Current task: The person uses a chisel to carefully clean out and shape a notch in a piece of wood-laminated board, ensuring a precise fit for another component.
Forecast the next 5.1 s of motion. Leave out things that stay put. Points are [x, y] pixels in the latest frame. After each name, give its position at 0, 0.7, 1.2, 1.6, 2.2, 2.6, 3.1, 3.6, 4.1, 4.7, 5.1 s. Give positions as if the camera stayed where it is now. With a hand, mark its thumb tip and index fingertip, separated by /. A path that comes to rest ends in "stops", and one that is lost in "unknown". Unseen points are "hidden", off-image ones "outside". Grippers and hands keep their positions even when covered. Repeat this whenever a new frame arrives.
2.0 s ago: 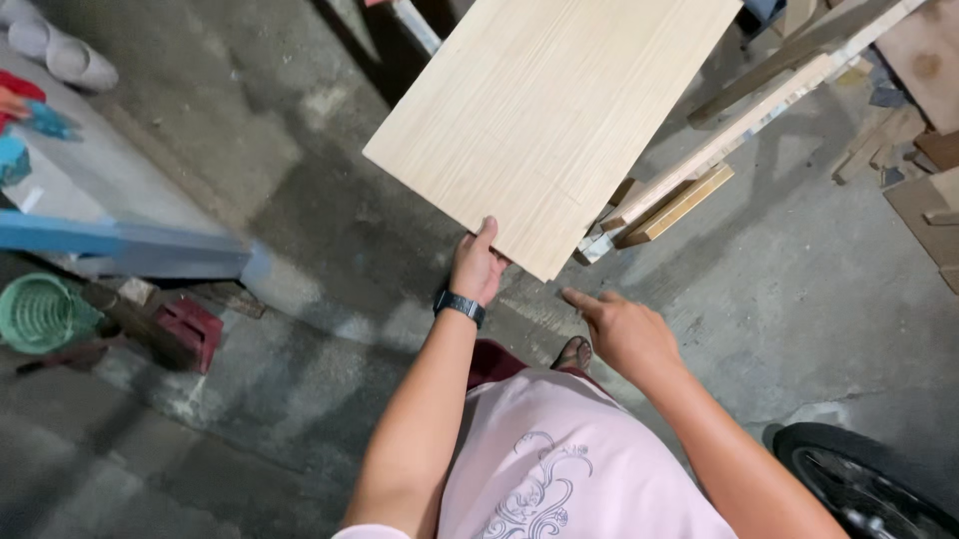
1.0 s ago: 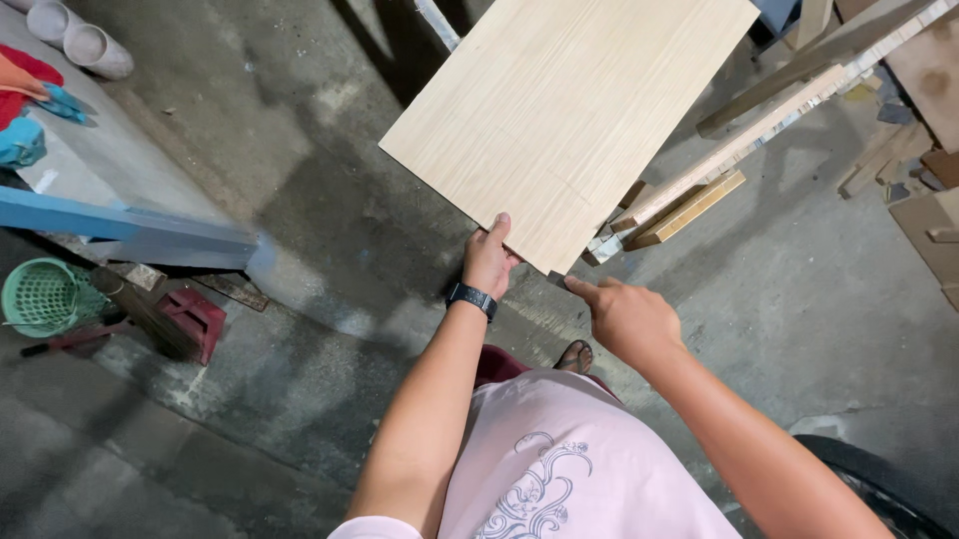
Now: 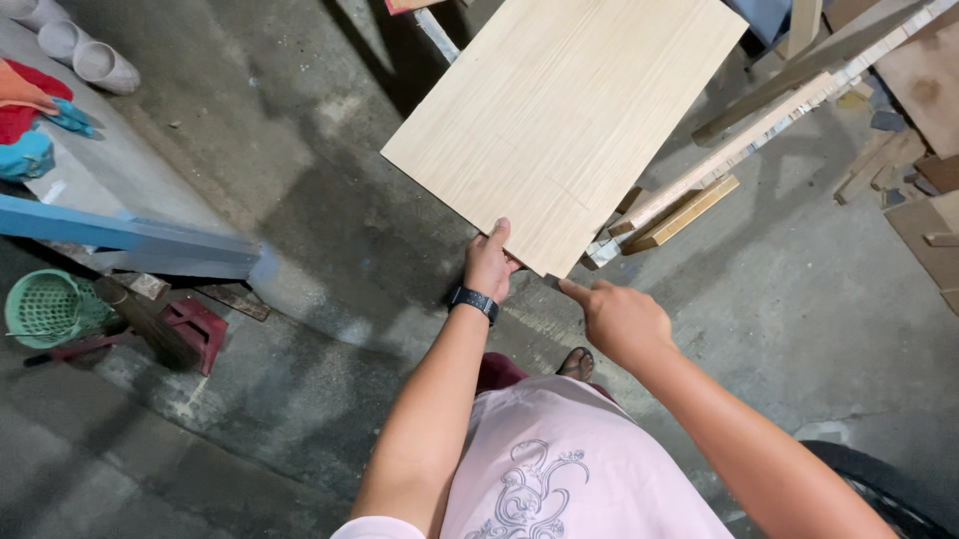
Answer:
chisel with green handle: [598, 305] [593, 302] [602, 278] [601, 281] [599, 288] [590, 282] [593, 282] [583, 278] [575, 270] [569, 261] [560, 263]
left hand: [510, 218]/[509, 224] [507, 219]/[505, 225] [511, 219]/[506, 224] [479, 202]/[477, 206] [479, 200]/[476, 205] [479, 201]/[476, 207] [479, 202]/[476, 208] [476, 205]/[475, 212] [480, 204]/[479, 213] [481, 202]/[481, 210] [453, 186]/[454, 199]
right hand: [598, 315]/[564, 294] [583, 311]/[559, 294] [587, 287]/[564, 287] [574, 293]/[566, 292] [568, 294]/[567, 299] [563, 286]/[559, 291] [565, 288]/[561, 292] [556, 285]/[546, 282] [540, 278]/[537, 273] [534, 273]/[530, 264] [530, 271]/[523, 268]

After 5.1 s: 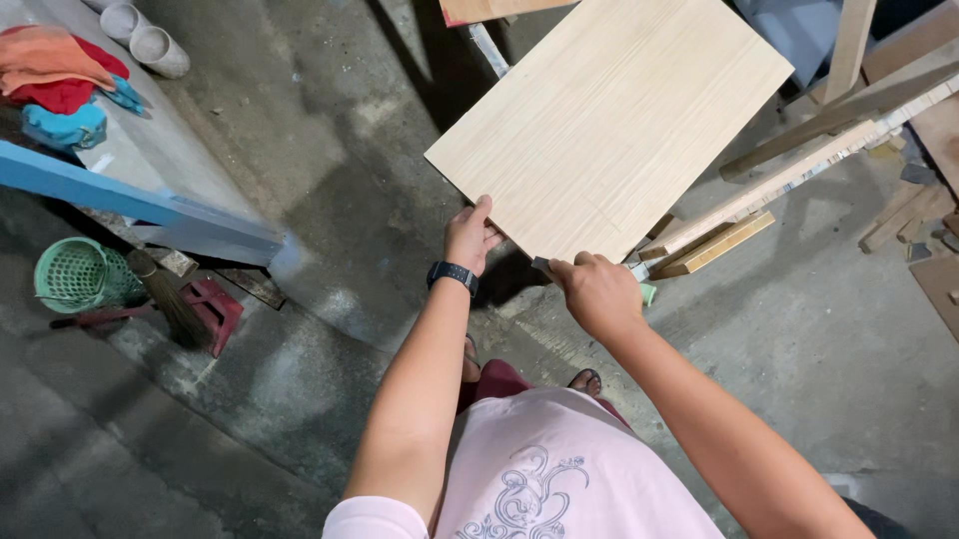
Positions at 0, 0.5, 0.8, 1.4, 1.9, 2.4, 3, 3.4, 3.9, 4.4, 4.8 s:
chisel with green handle: [592, 280] [585, 267] [578, 262] [593, 266] [630, 319] [628, 317] [630, 313] [629, 311] [628, 305] [630, 291] [632, 299]
left hand: [494, 194]/[492, 207] [496, 194]/[495, 208] [496, 194]/[496, 208] [495, 198]/[496, 213] [525, 229]/[521, 240] stops
right hand: [562, 284]/[554, 281] [556, 275]/[545, 268] [553, 267]/[541, 262] [556, 275]/[551, 267] [599, 320]/[595, 318] [602, 314]/[594, 316] stops

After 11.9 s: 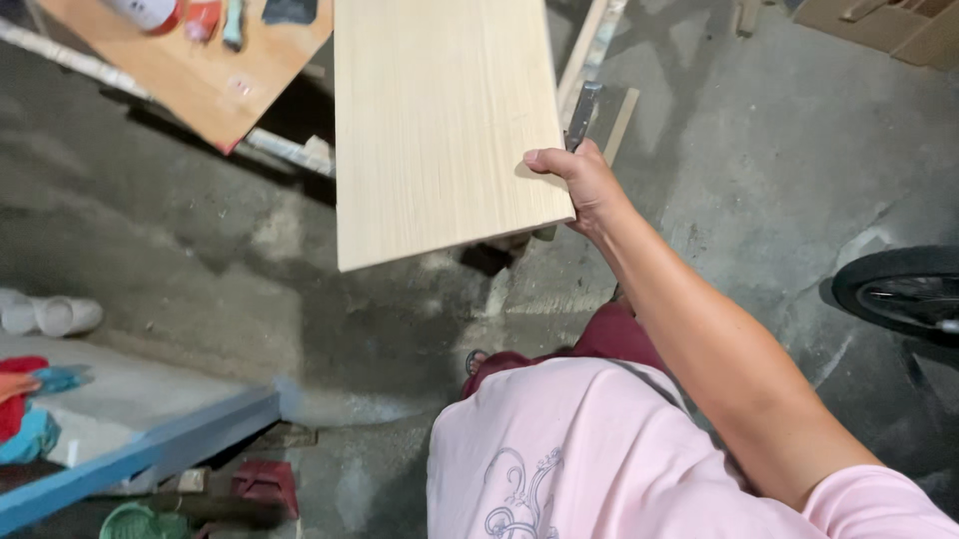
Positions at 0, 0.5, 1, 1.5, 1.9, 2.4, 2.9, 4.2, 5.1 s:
light wood-laminated board: [447, 97] outside outside outside outside outside outside outside outside
chisel with green handle: [574, 142] outside outside outside outside outside outside outside outside
right hand: [532, 171]/[542, 151] outside outside outside outside outside outside outside outside

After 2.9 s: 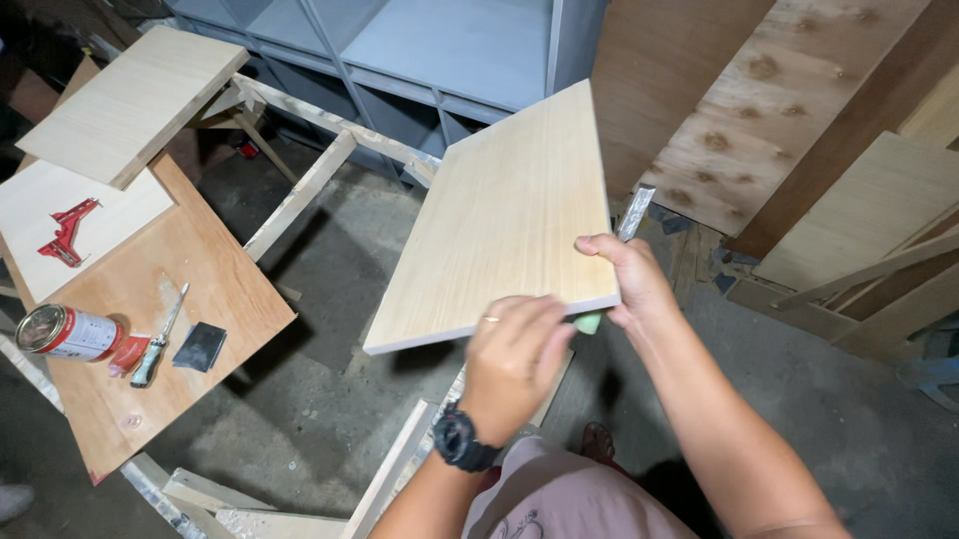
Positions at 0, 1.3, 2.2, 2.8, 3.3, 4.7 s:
light wood-laminated board: [502, 214] [460, 270] [477, 260] [485, 256] [494, 259] [493, 258]
chisel with green handle: [617, 255] [647, 295] [621, 314] [597, 323] [594, 312] [597, 312]
left hand: [576, 338]/[570, 319] [457, 352]/[447, 362] [498, 366]/[487, 382] [534, 356]/[491, 301] stops
right hand: [581, 251]/[583, 255] [604, 289]/[610, 294] [599, 291]/[611, 290] [598, 312]/[611, 310] [605, 296]/[608, 292] [605, 295]/[615, 290]

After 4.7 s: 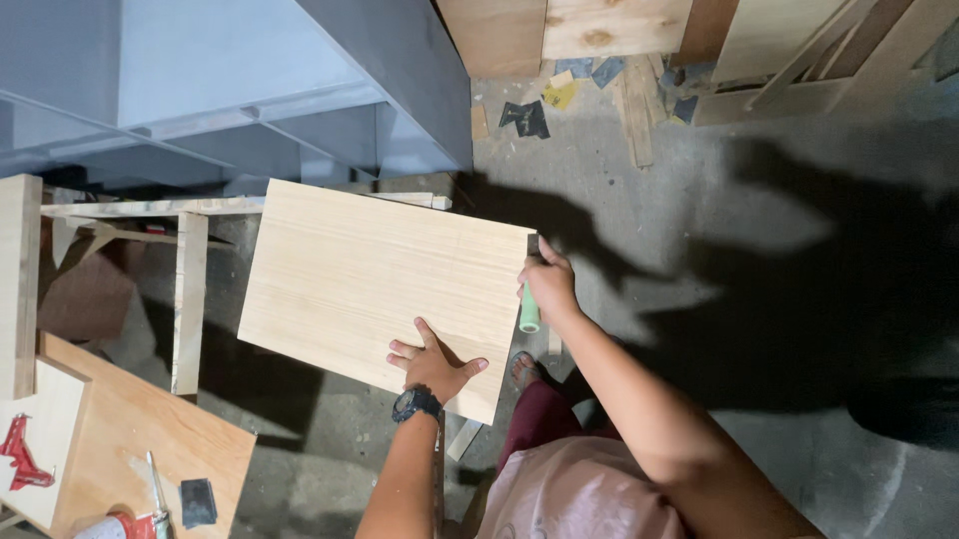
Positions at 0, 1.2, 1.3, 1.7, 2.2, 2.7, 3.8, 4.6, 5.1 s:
chisel with green handle: [530, 283] [529, 291] [532, 283] [533, 276] [571, 268] [596, 329] [555, 250] [527, 219] [519, 244]
left hand: [487, 372]/[415, 331] [488, 373]/[415, 332] [488, 372]/[415, 331] [488, 373]/[415, 330] [491, 374]/[418, 332] [480, 376]/[438, 351] [554, 328]/[525, 286] [491, 405]/[491, 427] [489, 414]/[487, 430]
right hand: [528, 264]/[540, 245] [523, 269]/[533, 251] [526, 264]/[535, 247] [528, 259]/[536, 245] [562, 247]/[563, 244] [563, 323]/[567, 321] [553, 262]/[528, 240] [541, 239]/[531, 256] [532, 262]/[524, 281]

